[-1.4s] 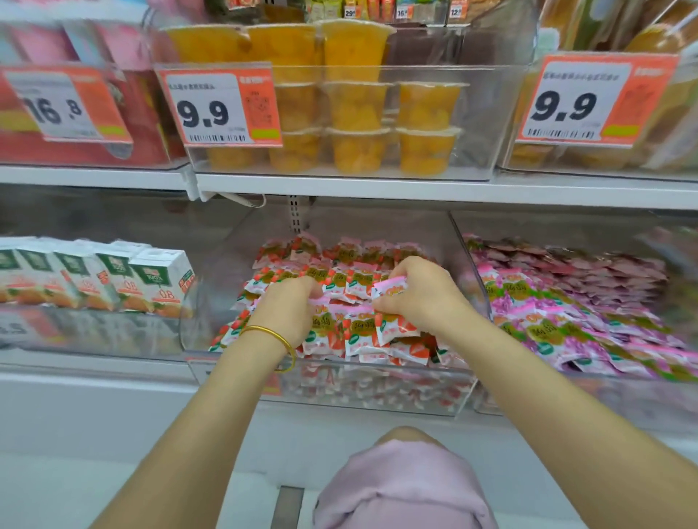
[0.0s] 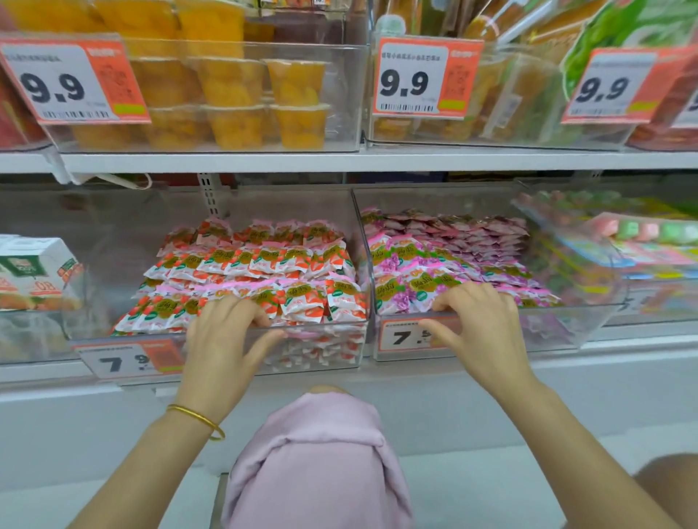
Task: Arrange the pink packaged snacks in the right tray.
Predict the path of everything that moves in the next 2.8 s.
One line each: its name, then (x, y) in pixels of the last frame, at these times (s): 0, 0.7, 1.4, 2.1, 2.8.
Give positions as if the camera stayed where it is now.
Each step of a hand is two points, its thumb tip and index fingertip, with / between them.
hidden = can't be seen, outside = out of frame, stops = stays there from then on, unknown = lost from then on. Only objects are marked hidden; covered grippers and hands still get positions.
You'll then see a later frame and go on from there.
clear tray of red-and-white snack packets: (229, 289) (238, 276) (239, 267) (257, 270) (257, 270)
clear tray of pink snack packets: (474, 273) (465, 264) (458, 258) (471, 258) (463, 255)
left hand: (282, 328)/(264, 331) (284, 307)/(269, 318) (286, 299)/(271, 303) (445, 295)/(432, 288) (427, 303)/(421, 295)
right hand: (419, 325)/(438, 315) (422, 300)/(437, 301) (413, 293)/(430, 293) (494, 305)/(509, 300) (493, 295)/(501, 288)

